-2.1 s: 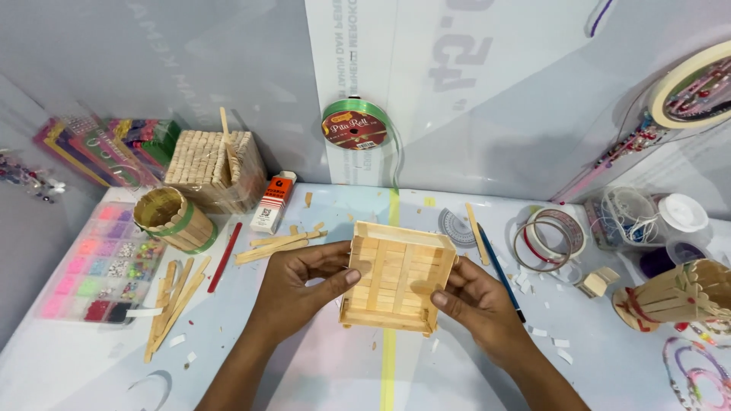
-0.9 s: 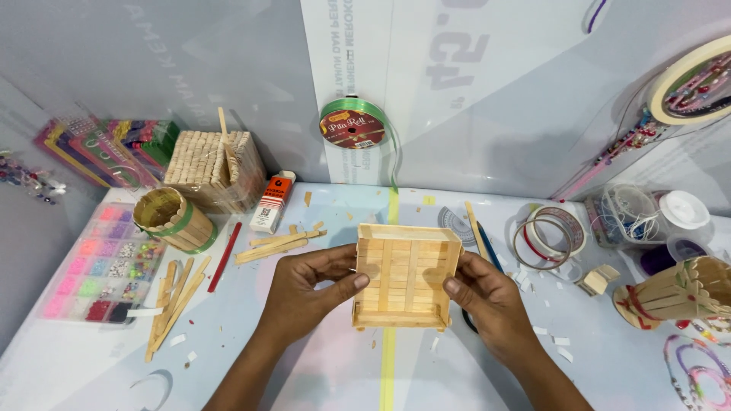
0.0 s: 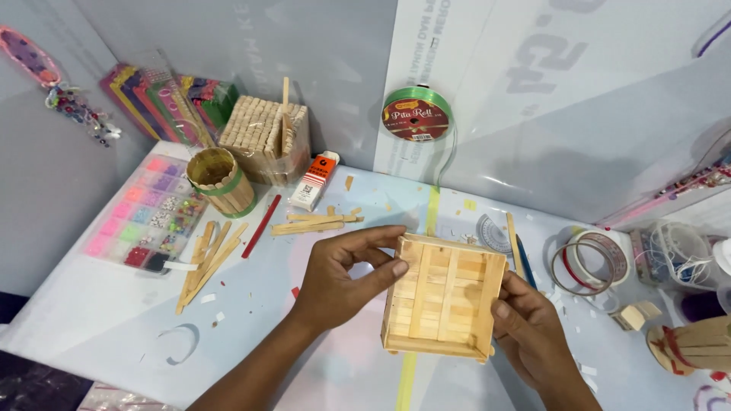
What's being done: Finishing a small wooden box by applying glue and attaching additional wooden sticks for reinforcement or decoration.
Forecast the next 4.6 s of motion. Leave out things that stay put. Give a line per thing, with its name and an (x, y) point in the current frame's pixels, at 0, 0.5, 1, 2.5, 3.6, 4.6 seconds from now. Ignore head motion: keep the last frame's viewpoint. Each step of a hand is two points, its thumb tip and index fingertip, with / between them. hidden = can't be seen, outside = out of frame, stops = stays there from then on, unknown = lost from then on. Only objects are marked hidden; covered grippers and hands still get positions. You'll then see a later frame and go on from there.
square popsicle-stick box: (443, 297) (442, 306) (448, 304) (464, 303) (402, 285) (346, 268)
left hand: (404, 265)/(403, 230) (402, 258)/(408, 227) (397, 257)/(413, 222) (424, 370)/(421, 218) (350, 298)/(403, 203) (335, 215)/(366, 214)
right hand: (496, 305)/(474, 267) (497, 319)/(477, 279) (507, 308)/(477, 272) (503, 299)/(474, 286) (453, 301)/(419, 281) (408, 234)/(419, 208)

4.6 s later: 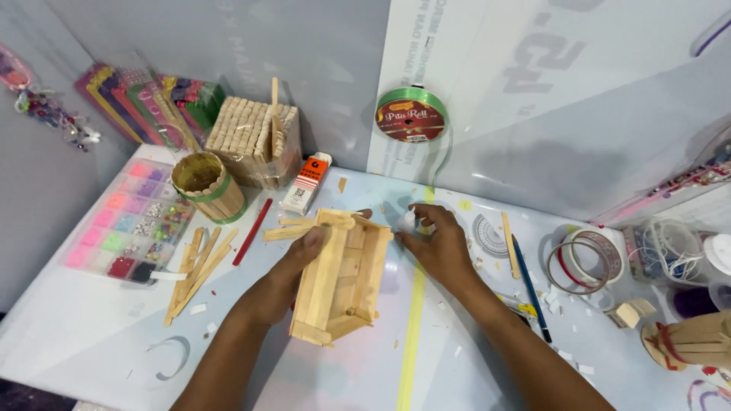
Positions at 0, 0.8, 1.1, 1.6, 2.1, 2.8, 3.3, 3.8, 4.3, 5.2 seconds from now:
square popsicle-stick box: (342, 276) (357, 288) (375, 290) (378, 291) (379, 290) (378, 289) (374, 289) (367, 299) (369, 316) (367, 319)
small white glue bottle: (423, 223) (447, 263) (443, 268) (439, 266) (438, 266) (439, 267) (451, 268) (479, 272) (487, 278) (487, 280)
left hand: (329, 223)/(361, 219) (357, 235)/(378, 234) (372, 241)/(375, 276) (379, 246)/(390, 248) (379, 244)/(390, 248) (383, 238)/(398, 252) (368, 235)/(402, 257) (345, 235)/(397, 243) (353, 242)/(412, 247) (362, 247)/(419, 262)
right hand: (403, 236)/(413, 209) (453, 271)/(445, 260) (449, 278)/(446, 259) (447, 272)/(440, 259) (447, 273)/(444, 259) (448, 273)/(444, 260) (454, 281)/(447, 262) (484, 282)/(477, 265) (491, 290)/(488, 273) (493, 292)/(484, 278)

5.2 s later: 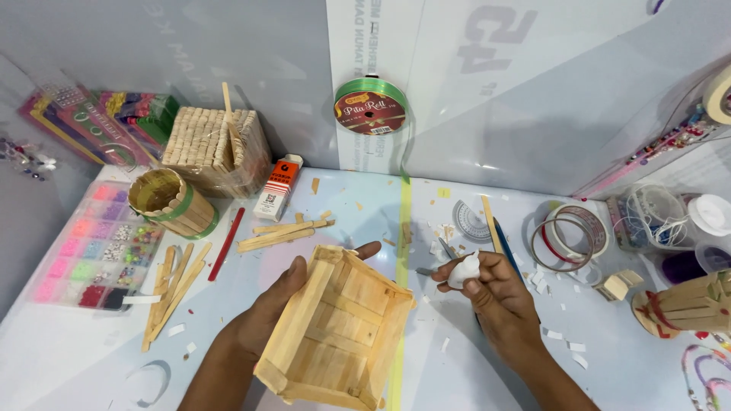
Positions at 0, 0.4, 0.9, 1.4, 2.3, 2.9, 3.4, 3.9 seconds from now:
square popsicle-stick box: (336, 328) (343, 333) (349, 356) (351, 356) (412, 284) (383, 281) (365, 310) (377, 355)
small white glue bottle: (464, 271) (469, 268) (432, 287) (429, 289) (482, 256) (498, 250) (461, 253) (407, 244)
left hand: (321, 254)/(390, 261) (326, 255)/(394, 263) (344, 292)/(410, 312) (349, 295)/(402, 334) (339, 310)/(359, 219) (344, 273)/(342, 213) (330, 285)/(342, 225) (355, 338)/(347, 279)
right hand: (470, 283)/(461, 269) (447, 277)/(447, 273) (400, 334)/(381, 290) (399, 331)/(378, 288) (454, 259)/(445, 253) (477, 244)/(471, 260) (459, 251)/(446, 235) (401, 255)/(398, 241)

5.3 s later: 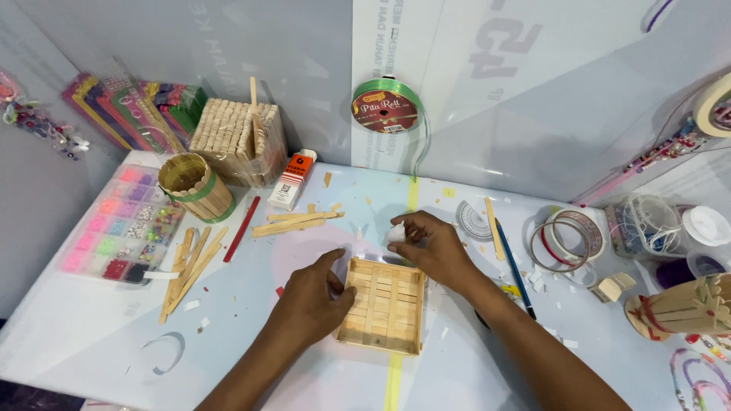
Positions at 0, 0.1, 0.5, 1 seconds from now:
right hand: (390, 248)/(392, 225) (393, 248)/(394, 225) (436, 266)/(448, 283) (433, 298)/(435, 304)

